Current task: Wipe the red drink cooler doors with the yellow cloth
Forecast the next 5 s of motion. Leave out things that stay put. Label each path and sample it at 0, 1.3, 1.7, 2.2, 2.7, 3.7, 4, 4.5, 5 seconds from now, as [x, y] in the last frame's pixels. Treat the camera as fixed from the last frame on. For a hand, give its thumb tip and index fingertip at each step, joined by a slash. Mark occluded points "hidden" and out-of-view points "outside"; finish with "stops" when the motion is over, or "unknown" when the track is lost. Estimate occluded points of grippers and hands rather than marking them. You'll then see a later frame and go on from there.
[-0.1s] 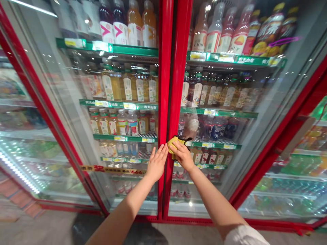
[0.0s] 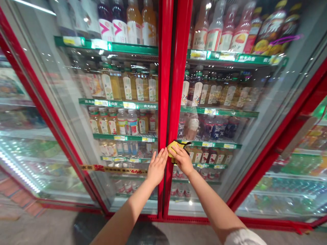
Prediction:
yellow cloth with black trim: [175, 148] [181, 142] [185, 136] [191, 137] [209, 136] [242, 137] [247, 145] [258, 147] [266, 140]
left hand: [161, 165]/[168, 152] [165, 157]/[172, 144] [166, 154]/[174, 141] [174, 152]/[182, 140] [183, 152]/[192, 140] [207, 151]/[217, 141] [213, 154]/[224, 144] [224, 154]/[235, 145] [231, 151]/[243, 143]
right hand: [176, 156]/[168, 151] [181, 151]/[173, 144] [185, 145]/[178, 138] [191, 147]/[184, 138] [207, 146]/[202, 135] [236, 145]/[237, 134] [242, 151]/[245, 139] [253, 152]/[256, 141] [261, 143]/[270, 134]

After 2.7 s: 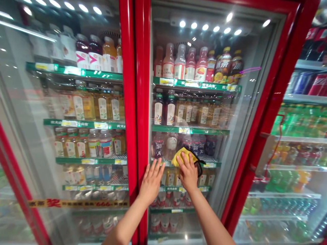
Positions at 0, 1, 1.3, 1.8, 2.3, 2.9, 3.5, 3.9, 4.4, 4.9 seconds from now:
yellow cloth with black trim: [185, 159] [218, 158] [225, 167] [236, 168] [241, 160] [244, 148] [236, 146] [234, 150] [224, 151] [209, 155]
left hand: [157, 179]/[165, 164] [184, 176]/[193, 164] [191, 178]/[201, 166] [203, 178]/[213, 167] [210, 174]/[220, 165] [215, 170]/[223, 158] [207, 166]/[213, 153] [200, 166]/[203, 152] [186, 165]/[190, 152] [173, 164]/[176, 151]
right hand: [184, 170]/[177, 158] [213, 167]/[212, 155] [221, 173]/[222, 161] [233, 174]/[233, 162] [238, 164]/[244, 154] [239, 153]/[242, 142] [228, 150]/[232, 139] [226, 154]/[229, 143] [215, 157]/[216, 145] [203, 162]/[200, 149]

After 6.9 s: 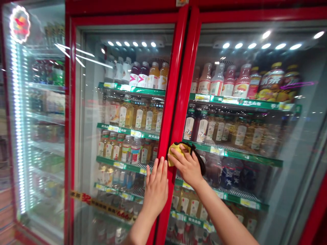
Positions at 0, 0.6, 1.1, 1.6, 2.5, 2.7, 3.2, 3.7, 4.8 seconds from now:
yellow cloth with black trim: [180, 153] [180, 156] [181, 161] [186, 150] [187, 153] [198, 173] [202, 177] [211, 174] [231, 188]
left hand: [164, 178]/[167, 162] [163, 177]/[164, 160] [190, 174]/[188, 158] [200, 166]/[197, 149] [203, 163]/[197, 148] [209, 184]/[208, 168] [214, 192]/[220, 181] [223, 190]/[230, 179] [242, 203]/[251, 194]
right hand: [178, 162]/[168, 156] [178, 167]/[168, 156] [208, 159]/[202, 144] [240, 176]/[229, 169] [260, 195]/[251, 185] [262, 201]/[253, 191] [247, 193]/[238, 179] [249, 196]/[241, 180] [293, 212]/[283, 197]

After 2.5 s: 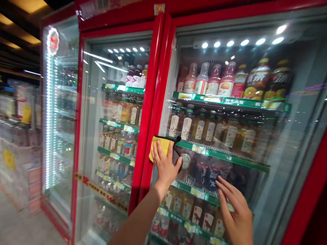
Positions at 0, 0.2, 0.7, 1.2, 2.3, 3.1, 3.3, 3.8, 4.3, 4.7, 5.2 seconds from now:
yellow cloth with black trim: [163, 149] [173, 169] [177, 173] [185, 172] [203, 188] [233, 165] [240, 186] [256, 183] [294, 169] [296, 172] [291, 164]
left hand: [178, 160]/[172, 145] [183, 181]/[183, 166] [187, 190]/[192, 179] [195, 189]/[201, 178] [212, 205]/[221, 197] [248, 186]/[258, 173] [253, 202]/[273, 198] [270, 204]/[289, 198] [312, 193]/outside [318, 194]/outside [309, 185]/outside
right hand: [219, 195]/[215, 185] [219, 201]/[213, 191] [211, 193]/[204, 178] [217, 197]/[210, 180] [261, 221]/[253, 203] [291, 228]/[278, 204] [301, 232]/[287, 208] [322, 242]/[305, 217] outside outside outside

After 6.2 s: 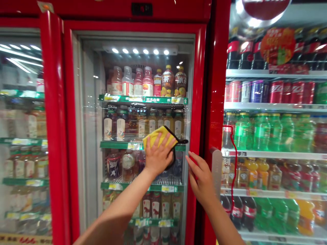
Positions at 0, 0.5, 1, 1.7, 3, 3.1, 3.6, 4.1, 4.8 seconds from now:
yellow cloth with black trim: [160, 141] [152, 153] [136, 151] [108, 146] [84, 156] [85, 154] [93, 151] [88, 159] [60, 151]
left hand: [170, 151]/[173, 139] [160, 164]/[165, 152] [144, 163]/[149, 151] [124, 158]/[126, 146] [87, 166]/[94, 154] [87, 163]/[96, 151] [107, 163]/[109, 150] [102, 164]/[102, 151] [76, 160]/[81, 147]
right hand: [192, 170]/[185, 157] [180, 167]/[173, 157] [161, 167]/[153, 157] [151, 173]/[142, 162] [113, 172]/[106, 162] [110, 171]/[103, 160] [120, 171]/[111, 164] [116, 168]/[107, 162] [112, 172]/[103, 166]

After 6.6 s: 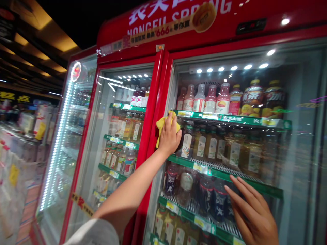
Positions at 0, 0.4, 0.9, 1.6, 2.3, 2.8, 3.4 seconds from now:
yellow cloth with black trim: [167, 127] [165, 122] [172, 121] [205, 131] [212, 155] [240, 160] [274, 151]
left hand: [179, 132]/[176, 117] [178, 123]/[174, 110] [186, 126]/[189, 114] [214, 142]/[223, 127] [220, 165]/[230, 149] [246, 168]/[268, 160] [284, 164]/[306, 151]
right hand: [234, 202]/[225, 189] [250, 197]/[241, 183] [258, 180]/[250, 163] [259, 166]/[247, 152] [298, 200]/[277, 184] outside/[299, 200] outside/[323, 196]

